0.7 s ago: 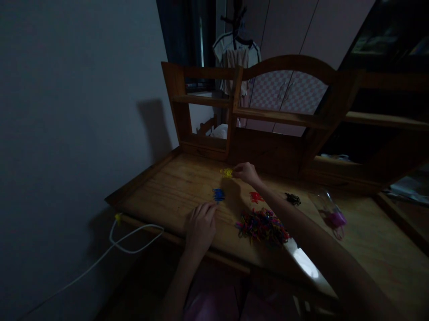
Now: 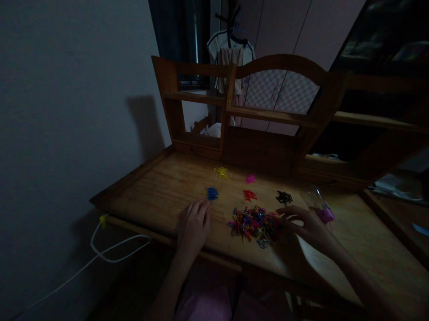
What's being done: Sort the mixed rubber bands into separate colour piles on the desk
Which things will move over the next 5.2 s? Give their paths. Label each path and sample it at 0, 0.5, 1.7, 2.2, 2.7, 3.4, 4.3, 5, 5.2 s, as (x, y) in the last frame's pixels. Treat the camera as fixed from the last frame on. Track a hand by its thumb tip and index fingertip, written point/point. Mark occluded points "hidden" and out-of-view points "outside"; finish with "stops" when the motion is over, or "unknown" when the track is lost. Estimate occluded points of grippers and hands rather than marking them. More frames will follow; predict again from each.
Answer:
black rubber band: hidden hidden (278, 224) (287, 196) hidden hidden hidden hidden hidden
black rubber band: hidden hidden hidden hidden hidden (265, 217) (277, 198) hidden hidden
left hand: (208, 211)/(213, 202) (209, 212)/(213, 207) (209, 212)/(213, 207) (211, 211)/(216, 207) (248, 224)/(253, 218) (248, 226)/(252, 218) (242, 221)/(247, 213) (243, 223)/(248, 217) (243, 223)/(249, 217)
right hand: (283, 221)/(278, 213) (276, 241)/(268, 238) (278, 229)/(276, 229) (293, 199)/(290, 196) (272, 217)/(265, 210) (270, 222)/(263, 220) (281, 201)/(275, 199) (260, 222)/(251, 210) (259, 222)/(250, 212)

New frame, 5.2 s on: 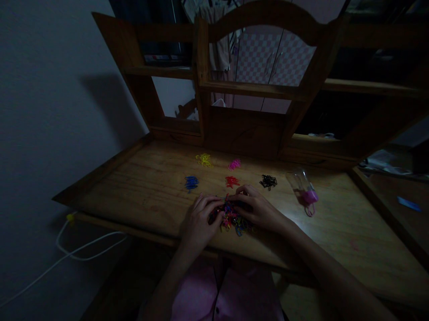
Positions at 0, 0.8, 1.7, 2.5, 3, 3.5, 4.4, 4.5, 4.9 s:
black rubber band: (227, 202) (247, 190) (269, 178) hidden hidden hidden hidden hidden hidden
black rubber band: hidden hidden hidden (227, 204) (272, 179) hidden hidden hidden hidden
black rubber band: hidden hidden hidden hidden hidden hidden (238, 216) (240, 213) (267, 180)
left hand: (221, 211)/(227, 204) (222, 211)/(227, 205) (218, 209)/(222, 208) (220, 210)/(222, 207) (214, 217)/(213, 211) (213, 222)/(215, 220) (234, 222)/(237, 220) (237, 220)/(240, 216) (237, 218)/(237, 209)
right hand: (237, 209)/(228, 200) (253, 189)/(251, 188) (273, 177)/(272, 178) (243, 212)/(235, 199) (275, 182)/(270, 181) (277, 182)/(273, 182) (243, 223)/(236, 216) (244, 218)/(238, 213) (269, 181)/(267, 180)

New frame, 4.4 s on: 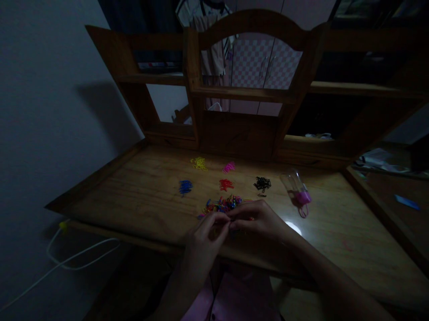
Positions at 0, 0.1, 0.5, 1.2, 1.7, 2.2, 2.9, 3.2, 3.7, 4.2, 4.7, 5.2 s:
black rubber band: (229, 219) (231, 216) (260, 182) hidden hidden hidden hidden hidden hidden hidden hidden hidden
blue rubber band: hidden hidden hidden hidden hidden (248, 220) (187, 186) hidden hidden hidden hidden hidden
red rubber band: hidden hidden hidden hidden hidden hidden hidden hidden (246, 207) (228, 188) hidden hidden
left hand: (226, 225)/(229, 223) (229, 223)/(232, 219) (229, 221)/(229, 212) (232, 232)/(233, 233) (189, 191)/(187, 191) (249, 231)/(246, 217) (188, 186)/(186, 181) (213, 200)/(215, 197) (244, 209)/(246, 209) (227, 196)/(230, 193) (223, 204)/(227, 203) (243, 218)/(243, 211)
right hand: (234, 227)/(227, 219) (235, 221)/(230, 217) (261, 183)/(259, 182) (271, 179)/(269, 179) (266, 230)/(261, 226) (258, 217)/(256, 216) (260, 223)/(256, 218) (258, 219)/(257, 217) (252, 211)/(248, 203) (254, 231)/(248, 224) (251, 232)/(246, 226) (249, 213)/(250, 210)

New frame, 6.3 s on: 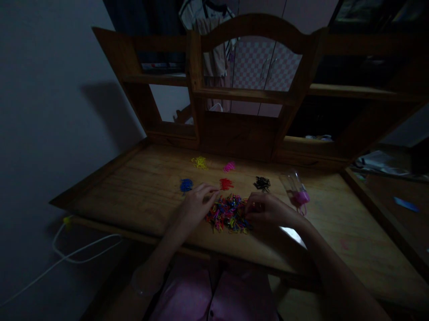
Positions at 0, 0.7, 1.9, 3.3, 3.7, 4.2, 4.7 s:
left hand: (218, 193)/(221, 192) (213, 218)/(218, 213) (216, 223)/(216, 223) (201, 214)/(204, 213) (204, 217)/(207, 215) stops
right hand: (251, 217)/(247, 215) (250, 221)/(244, 220) (250, 207)/(252, 205) (245, 176)/(244, 179) (257, 181)/(255, 183) (251, 201)/(250, 199) (253, 198)/(254, 199)

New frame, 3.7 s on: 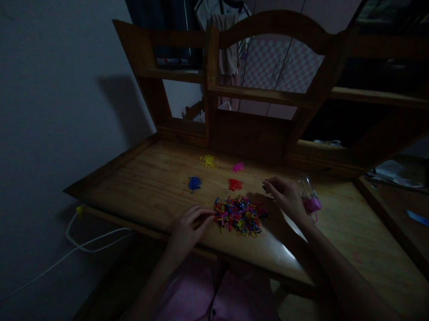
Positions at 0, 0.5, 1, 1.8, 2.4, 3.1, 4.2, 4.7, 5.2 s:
yellow rubber band: hidden hidden hidden (246, 201) (210, 154) hidden hidden hidden hidden
pink rubber band: hidden hidden (260, 200) (248, 201) (241, 165) hidden hidden hidden hidden
red rubber band: hidden hidden hidden hidden hidden hidden hidden (225, 219) (234, 182)
left hand: (213, 217)/(215, 215) (213, 216)/(215, 215) (213, 217)/(217, 216) (246, 201)/(245, 200) (212, 154)/(212, 152) (229, 213)/(234, 211) (220, 225)/(226, 216) (222, 221)/(225, 221) (233, 182)/(233, 182)
right hand: (267, 184)/(265, 185) (260, 204)/(259, 202) (263, 201)/(263, 202) (248, 205)/(249, 202) (243, 164)/(243, 163) (263, 203)/(260, 202) (255, 190)/(252, 191) (260, 188)/(256, 190) (261, 188)/(258, 189)

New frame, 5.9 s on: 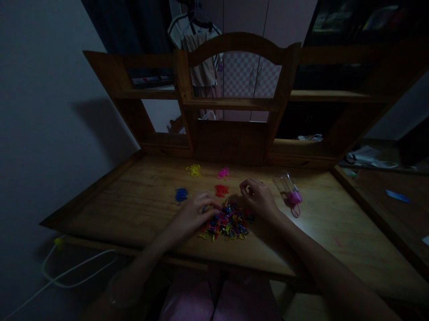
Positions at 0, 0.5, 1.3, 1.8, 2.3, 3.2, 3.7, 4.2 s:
pink rubber band: hidden (216, 229) (222, 170) hidden hidden hidden hidden hidden
pink rubber band: hidden hidden hidden hidden hidden (214, 219) (222, 173) hidden
left hand: (219, 211)/(223, 210) (214, 229)/(215, 230) (222, 173)/(224, 172) (216, 201)/(218, 198) (214, 228)/(216, 228) (213, 222)/(214, 221) (222, 178)/(225, 174) (227, 198)/(230, 198)

